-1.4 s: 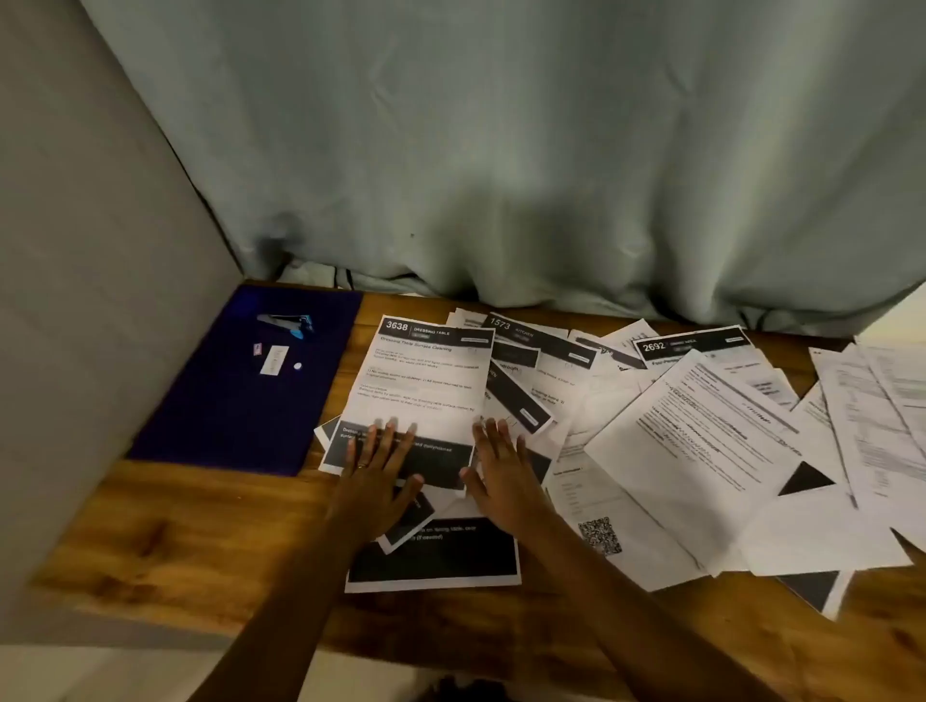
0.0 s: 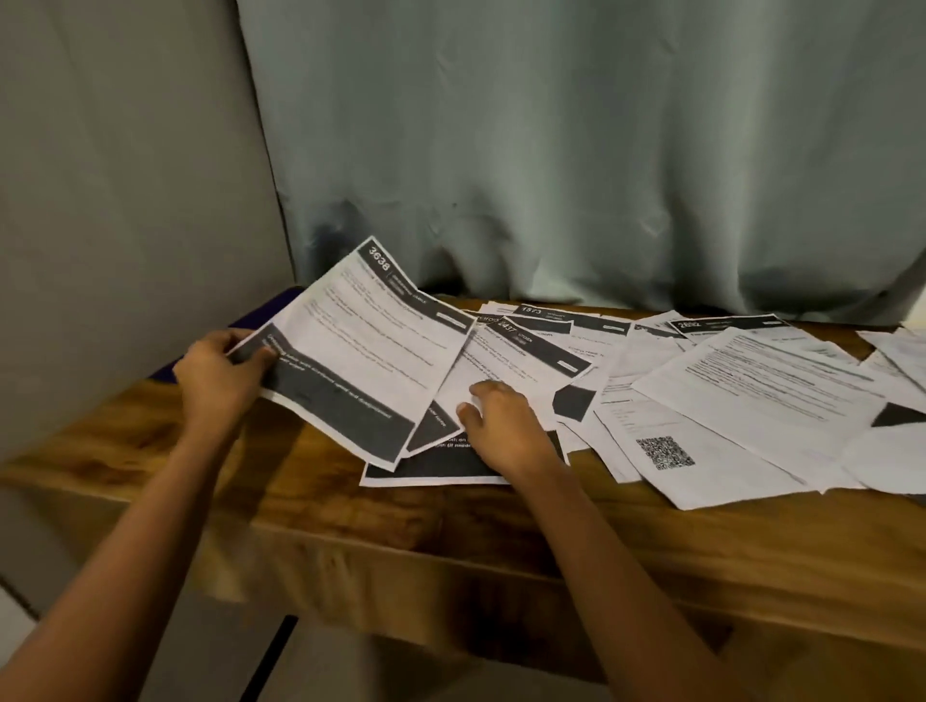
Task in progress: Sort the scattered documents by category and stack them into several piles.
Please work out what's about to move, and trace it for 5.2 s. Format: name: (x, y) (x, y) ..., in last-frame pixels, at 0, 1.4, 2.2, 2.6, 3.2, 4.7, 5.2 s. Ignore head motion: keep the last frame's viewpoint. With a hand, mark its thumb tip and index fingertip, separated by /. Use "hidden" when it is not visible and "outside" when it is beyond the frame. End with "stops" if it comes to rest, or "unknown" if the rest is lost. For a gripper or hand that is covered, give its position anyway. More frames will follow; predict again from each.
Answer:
dark-banded sheet numbered 3638: (354, 352) (219, 402) (220, 417) stops
dark-banded sheet numbered 2437: (492, 384) (466, 384) (456, 416) (426, 425) (314, 465) stops
dark-banded sheet numbered 1226: (449, 460) (449, 460) (449, 460) (533, 439) (544, 405) (702, 363) (497, 378)
left hand: (267, 345)/(259, 338) (312, 439)/(309, 404) (440, 486)/(442, 405) (444, 501)/(436, 436) (442, 502)/(429, 434) (557, 485)/(524, 407) (413, 400)/(378, 321)
right hand: (461, 402)/(472, 388) (428, 450)/(449, 418) (476, 471)/(459, 474) (555, 428)/(585, 416) (602, 446)/(616, 442) (813, 425)/(820, 408) (588, 430)/(588, 419)

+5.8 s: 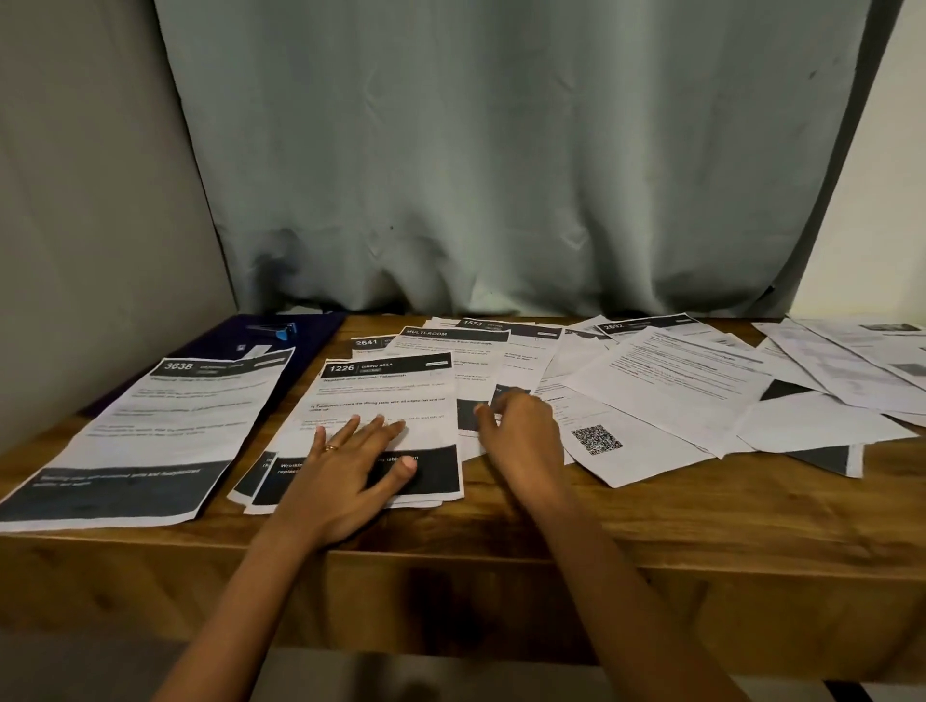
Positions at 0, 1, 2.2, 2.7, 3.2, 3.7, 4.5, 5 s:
dark-banded sheet numbered 2437: (253, 478) (253, 478) (253, 478) (253, 478) (253, 478) (253, 478) (387, 416) (428, 427)
dark-banded sheet numbered 1226: (373, 427) (374, 425) (374, 425) (374, 425) (379, 422) (528, 356) (493, 415) (497, 393)
dark-banded sheets, 1573 and multi-room: (489, 369) (486, 363) (487, 366) (490, 406) (516, 466) (516, 466) (516, 466) (522, 415)
left hand: (408, 462)/(406, 414) (416, 471)/(404, 429) (428, 507)/(406, 427) (428, 495)/(415, 435) (433, 508)/(410, 428) (430, 502)/(406, 432) (429, 428)/(425, 440) (394, 399)/(338, 414)
right hand: (480, 401)/(494, 408) (467, 409)/(487, 394) (507, 391)/(518, 381) (476, 392)/(515, 388) (448, 441)/(473, 413) (605, 363)/(609, 365) (529, 392)/(528, 399) (517, 381)/(540, 373)

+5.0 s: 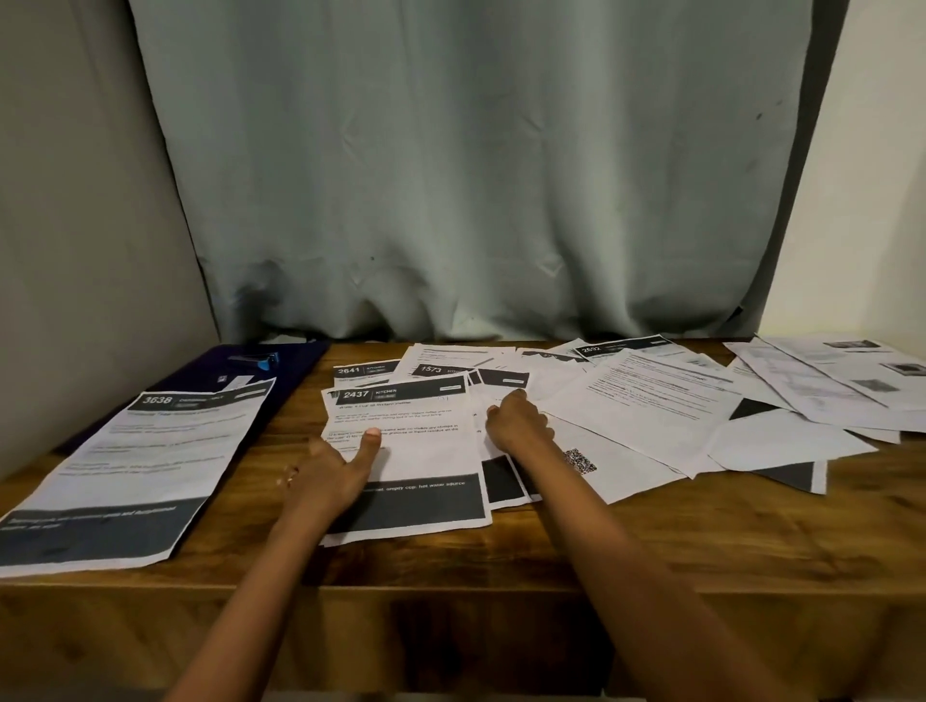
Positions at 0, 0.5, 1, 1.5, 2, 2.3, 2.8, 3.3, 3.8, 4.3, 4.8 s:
dark-banded sheet numbered 2437: (408, 456) (414, 451) (403, 361) (382, 374) (344, 433) (344, 472) (335, 488) stops
dark-banded sheet numbered 1226: (475, 420) (384, 361) (267, 283) (266, 267) hidden hidden hidden hidden hidden hidden hidden
dark-banded sheets, 1573 and multi-room: (498, 441) (486, 380) (422, 229) (388, 272) hidden hidden hidden hidden hidden hidden hidden
white sheet with QR code and photo: (600, 446) (600, 446) (600, 446) (600, 446) (600, 446) (600, 446) (600, 446) (573, 447) (568, 472) (559, 472) (559, 472)
white printed text sheet: (648, 405) (648, 405) (648, 405) (648, 405) (648, 405) (648, 405) (648, 405) (648, 405) (648, 405) (642, 405) (564, 351)
left hand: (373, 429)/(317, 445) (359, 443)/(318, 438) (310, 327)/(300, 321) (299, 307)/(290, 298) (283, 367)/(261, 347) (300, 423)/(283, 380) (458, 442)/(450, 405) (520, 494)/(497, 452) (547, 474)/(536, 446) (578, 514)/(555, 461) (520, 411)/(477, 371)
right hand: (495, 408)/(517, 398) (479, 431)/(488, 417) (472, 364)/(460, 345) (445, 342)/(440, 324) (426, 399)/(418, 389) (411, 442)/(427, 418) (528, 477)/(550, 427) (567, 517)/(570, 479) (607, 467)/(594, 447) (634, 456)/(644, 438) (605, 392)/(611, 391)

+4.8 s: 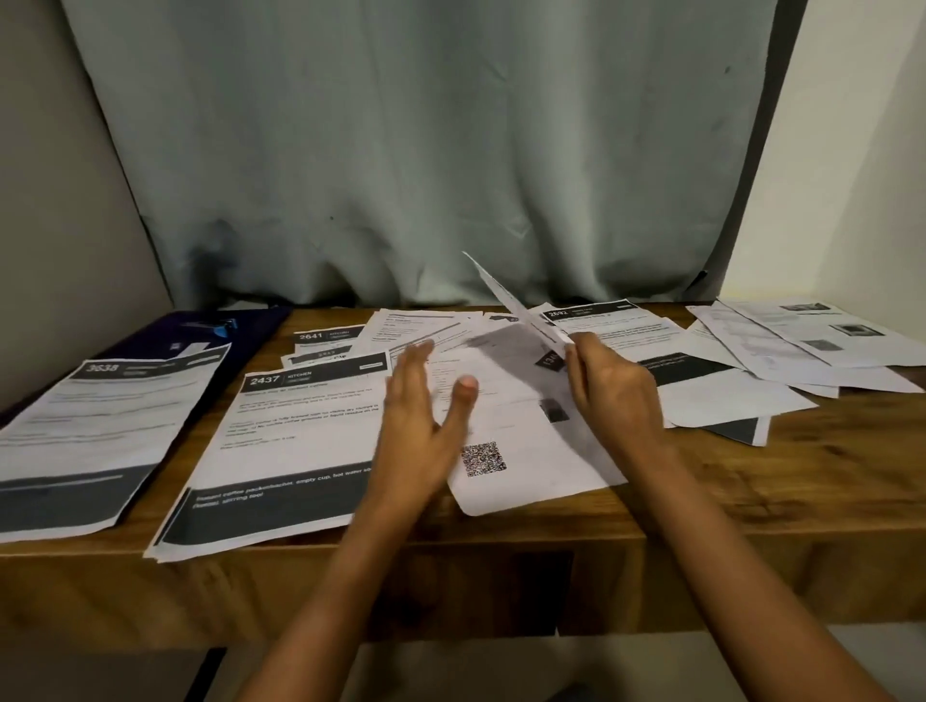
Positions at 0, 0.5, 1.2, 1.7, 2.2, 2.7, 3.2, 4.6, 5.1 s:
white printed text sheet: (524, 311) (335, 396) (289, 446) stops
dark-banded sheet numbered 2692: (629, 340) (629, 340) (629, 340) (629, 340) (637, 344) (650, 367) (635, 385) (607, 319) (354, 355)
left hand: (471, 369)/(431, 330) (245, 359)/(240, 334) (449, 471)/(431, 422) (473, 424)/(431, 394) (532, 464)/(493, 406) (530, 464)/(494, 404) (531, 465)/(494, 405) (475, 390)/(452, 366) (275, 349)/(314, 349)
right hand: (560, 351)/(568, 350) (316, 475)/(311, 459) (524, 459)/(522, 417) (551, 434)/(563, 378) (635, 398)/(649, 375) (625, 427)/(628, 438) (685, 408)/(715, 394) (669, 381)/(676, 385) (453, 405)/(481, 379)

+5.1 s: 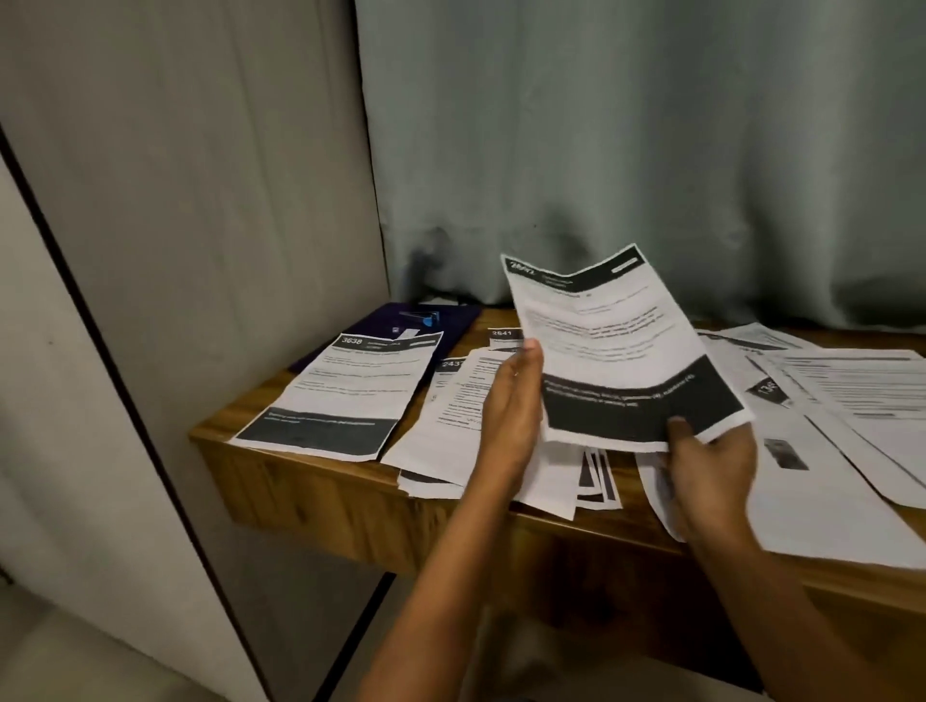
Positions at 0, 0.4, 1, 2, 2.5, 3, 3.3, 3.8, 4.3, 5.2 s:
dark-banded sheet numbered 2692: (615, 347) (407, 344) (339, 387) (611, 345) (611, 345) (611, 345) (611, 345) (611, 345) (611, 345) hidden
white text sheet with scribbles: (861, 398) (861, 398) (861, 398) (861, 398) (861, 398) outside outside outside outside outside
left hand: (539, 335)/(547, 341) (363, 377)/(336, 339) (312, 392)/(292, 367) (571, 409)/(559, 370) (757, 484)/(731, 442) (772, 493)/(731, 437) (777, 492)/(737, 433) (775, 492)/(736, 435) (881, 476)/(821, 419) outside
right hand: (671, 414)/(703, 392) (487, 383)/(513, 366) (370, 441)/(377, 410) (649, 422)/(654, 394) (781, 474)/(777, 437) (867, 461)/(914, 435) (865, 465)/(901, 465) outside outside outside

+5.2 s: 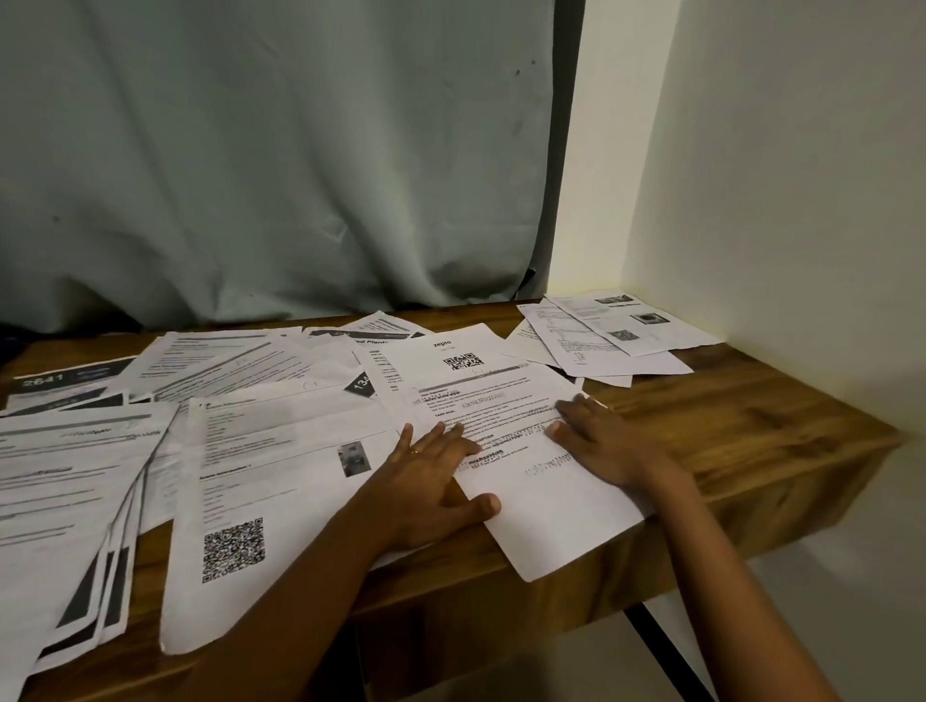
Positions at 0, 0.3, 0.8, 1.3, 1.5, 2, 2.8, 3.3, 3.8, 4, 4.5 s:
white text sheet with scribbles: (535, 463) (535, 463) (538, 461) (579, 485) (575, 486) (504, 436) (498, 408) (493, 299) (497, 306) (503, 354) (496, 447)
white sheet with zepto logo: (456, 359) (456, 359) (462, 356) (465, 381) (464, 378) (422, 350) (429, 277) (481, 109) hidden hidden hidden
left hand: (500, 497)/(482, 440) (498, 501)/(481, 430) (495, 499)/(477, 428) (491, 485)/(464, 414) (491, 489)/(465, 414) (460, 410)/(412, 369) (428, 401)/(401, 371) (408, 242)/(405, 227) (421, 287)/(409, 268) (445, 318)/(426, 296) (457, 416)/(388, 385)
right hand: (552, 424)/(554, 409) (571, 402)/(588, 404) (568, 398)/(594, 393) (615, 411)/(636, 419) (597, 416)/(625, 416) (529, 388)/(550, 384) (540, 374)/(539, 363) (557, 276)/(559, 261) (572, 302)/(564, 309) (575, 318)/(565, 314) (555, 399)/(547, 390)

